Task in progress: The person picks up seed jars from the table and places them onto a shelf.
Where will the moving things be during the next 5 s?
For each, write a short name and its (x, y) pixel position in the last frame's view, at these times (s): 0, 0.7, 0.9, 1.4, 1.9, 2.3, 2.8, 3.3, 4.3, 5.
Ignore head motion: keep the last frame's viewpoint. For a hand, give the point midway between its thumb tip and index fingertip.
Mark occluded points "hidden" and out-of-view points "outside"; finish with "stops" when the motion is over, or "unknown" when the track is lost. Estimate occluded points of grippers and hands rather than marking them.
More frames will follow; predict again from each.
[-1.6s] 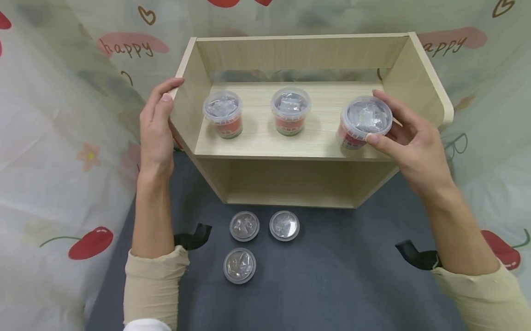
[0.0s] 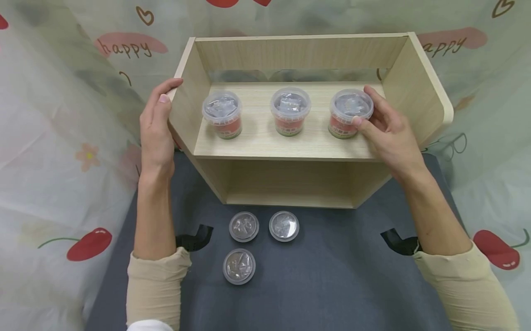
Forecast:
left hand: (179, 90) (173, 89) (169, 92) (166, 119) (175, 156) (189, 178) (211, 205) (222, 224) (239, 253) (244, 258)
right hand: (356, 107) (366, 101) (368, 103) (387, 102) (430, 94) (446, 91) (435, 94) stops

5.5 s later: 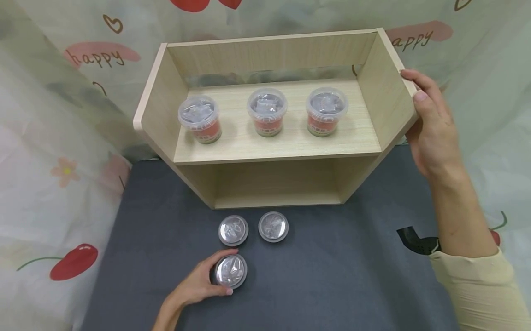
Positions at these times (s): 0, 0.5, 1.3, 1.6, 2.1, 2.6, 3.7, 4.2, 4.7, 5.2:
dark seed jar with clear lid: (231, 270) (231, 270) (231, 264) (233, 259) (234, 249) (235, 230) (233, 202) (231, 198) stops
left hand: (236, 266) (238, 267) (239, 261) (240, 256) (239, 245) (239, 227) (233, 199) (231, 195) stops

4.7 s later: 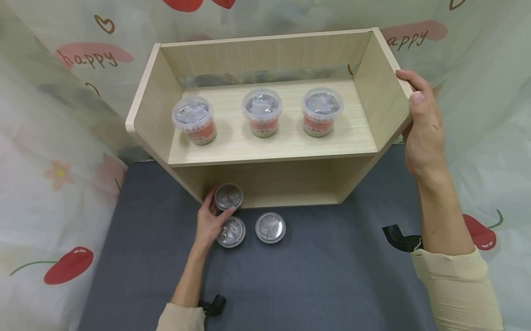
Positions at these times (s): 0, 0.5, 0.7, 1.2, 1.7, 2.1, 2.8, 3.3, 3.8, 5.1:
dark seed jar with clear lid: (231, 232) (231, 232) (231, 232) (231, 232) (231, 232) (231, 232) (231, 232) (230, 231) (232, 231) (243, 209)
left hand: (228, 195) (228, 195) (227, 194) (226, 192) (221, 199) (222, 211) (230, 226) (234, 228) (234, 227) (244, 206)

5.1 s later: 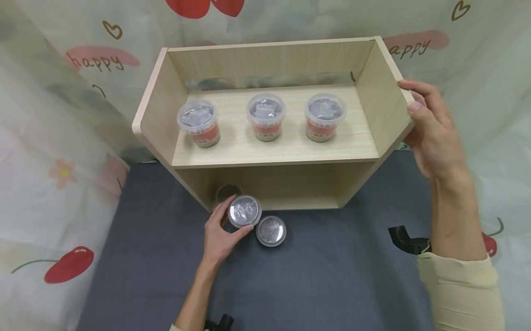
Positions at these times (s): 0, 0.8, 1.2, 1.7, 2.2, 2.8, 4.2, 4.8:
dark seed jar with clear lid: (245, 211) (261, 198) (268, 197) (273, 194) stops
left hand: (245, 209) (259, 196) (266, 194) (270, 191) (272, 192) (272, 194) (262, 207) (265, 221)

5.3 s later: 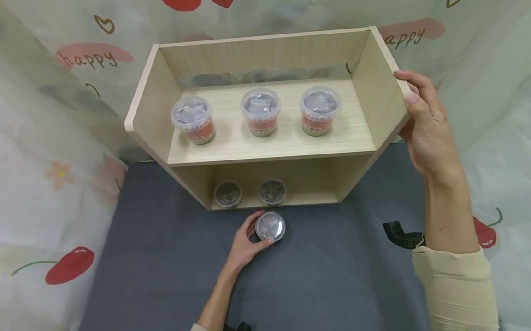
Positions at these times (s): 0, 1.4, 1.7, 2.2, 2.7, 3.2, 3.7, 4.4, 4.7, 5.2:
dark seed jar with clear lid: (270, 227) (289, 228) (294, 225) (302, 217) (310, 207) (315, 199) (316, 192) (318, 187) stops
left hand: (268, 223) (289, 224) (294, 221) (302, 213) (309, 205) (312, 196) (316, 188) stops

